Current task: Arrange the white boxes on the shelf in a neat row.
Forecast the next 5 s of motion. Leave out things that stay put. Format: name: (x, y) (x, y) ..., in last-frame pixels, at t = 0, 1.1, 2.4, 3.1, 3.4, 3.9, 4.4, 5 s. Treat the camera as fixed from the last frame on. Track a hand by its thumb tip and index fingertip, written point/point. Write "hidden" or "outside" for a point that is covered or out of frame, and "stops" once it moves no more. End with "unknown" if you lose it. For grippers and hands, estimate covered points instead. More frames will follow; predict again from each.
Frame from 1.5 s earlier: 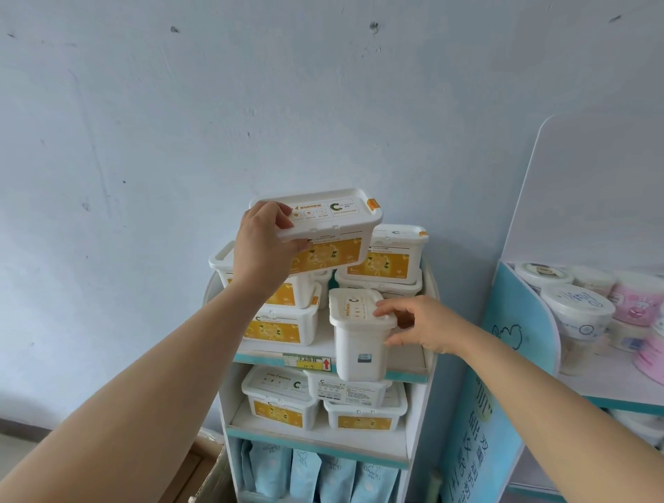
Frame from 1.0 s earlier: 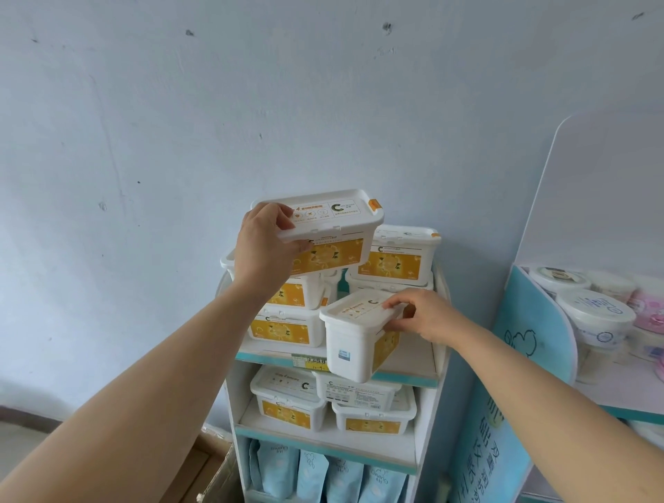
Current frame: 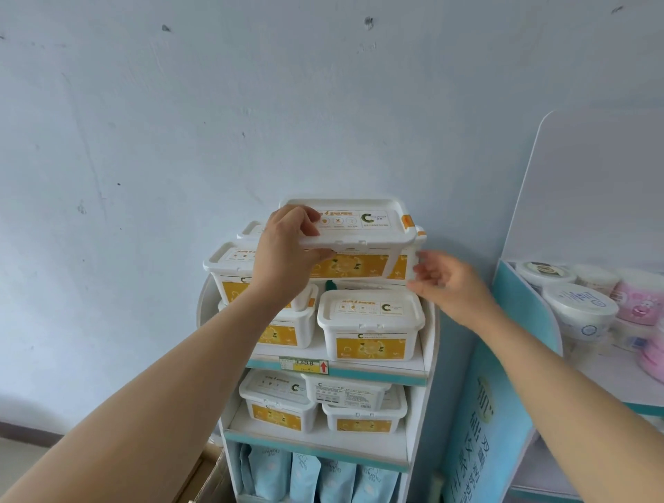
white box with yellow label: (348, 236) (371, 279) (374, 282) (374, 282) (375, 284) (370, 280) stops
white box with yellow label: (370, 326) (370, 326) (370, 326) (370, 326) (370, 326) (370, 326) (367, 339) (370, 335)
white box with yellow label: (405, 259) (405, 259) (363, 223) (372, 232) stops
left hand: (333, 253)/(313, 238) (358, 286)/(351, 272) (351, 238)/(345, 237) (352, 236)/(347, 237) (354, 245)/(349, 235) (347, 239)/(337, 218) (342, 318)/(328, 301) (340, 312)/(328, 312)
right hand: (406, 286)/(412, 256) (408, 292)/(412, 263) (392, 235)/(401, 233) (389, 230)/(401, 244) (380, 251)/(403, 235) (383, 258)/(405, 236) (391, 331)/(408, 317) (397, 323)/(415, 308)

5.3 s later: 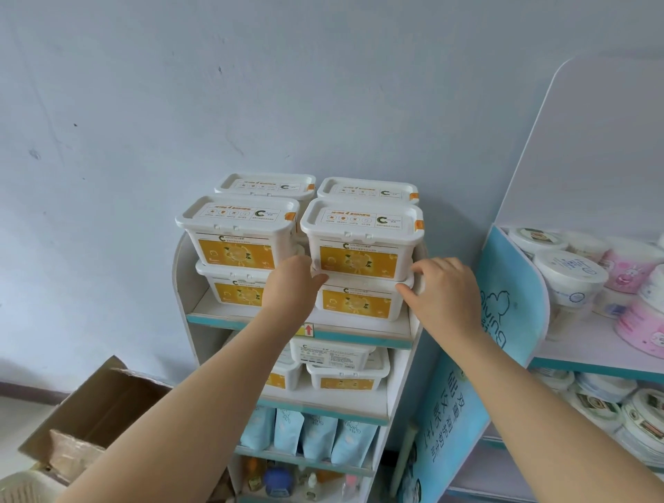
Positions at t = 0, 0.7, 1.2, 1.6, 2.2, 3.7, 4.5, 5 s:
white box with yellow label: (239, 288) (246, 289) (253, 288) stops
white box with yellow label: (332, 354) (332, 354) (332, 354) (332, 354) (332, 354) (297, 354) (261, 355) (269, 351)
left hand: (324, 272)/(312, 278) (229, 269)/(211, 255) (225, 267)/(214, 256) (223, 282)/(214, 275) (273, 373)/(267, 354) (312, 364)/(292, 335) (270, 376)/(248, 346) (257, 361)/(249, 335)
right hand: (395, 281)/(411, 270) (280, 279)/(287, 283) (289, 278)/(296, 268) (292, 298)/(304, 286) (327, 392)/(339, 370) (313, 383)/(318, 367) (298, 368)/(306, 342) (299, 358)/(308, 332)

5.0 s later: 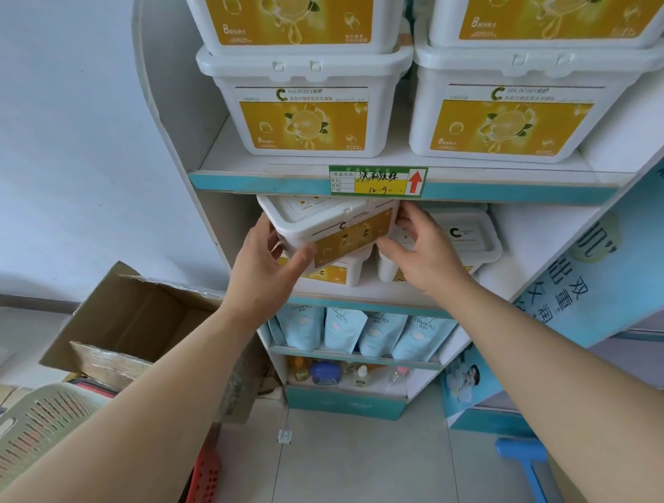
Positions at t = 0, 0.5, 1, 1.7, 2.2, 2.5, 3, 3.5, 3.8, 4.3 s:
white box with yellow label: (334, 228) (449, 227) (460, 228) (463, 232) (449, 232) stops
white box with yellow label: (456, 245) (456, 245) (456, 245) (465, 287) (437, 285) (421, 281) (428, 279) (443, 284) (445, 289) (441, 290)
white box with yellow label: (332, 270) (332, 270) (332, 270) (332, 270) (329, 256) (321, 252) (327, 251) (340, 260) (334, 259) (330, 256)
left hand: (316, 245)/(295, 208) (402, 229)/(397, 214) (404, 238)/(402, 243) (396, 248)/(397, 254) (338, 252)/(329, 237) (339, 244)/(327, 232) (349, 246)/(333, 229) (381, 242)/(371, 237) (366, 251)/(362, 247) (342, 255)/(344, 247)
right hand: (375, 239)/(383, 203) (464, 260)/(481, 234) (467, 270)/(493, 238) (460, 269)/(469, 263) (441, 258)/(439, 255) (425, 258)/(430, 254) (423, 256)/(436, 257) (457, 258)/(463, 261) (459, 262)/(463, 266) (440, 262)/(435, 266)

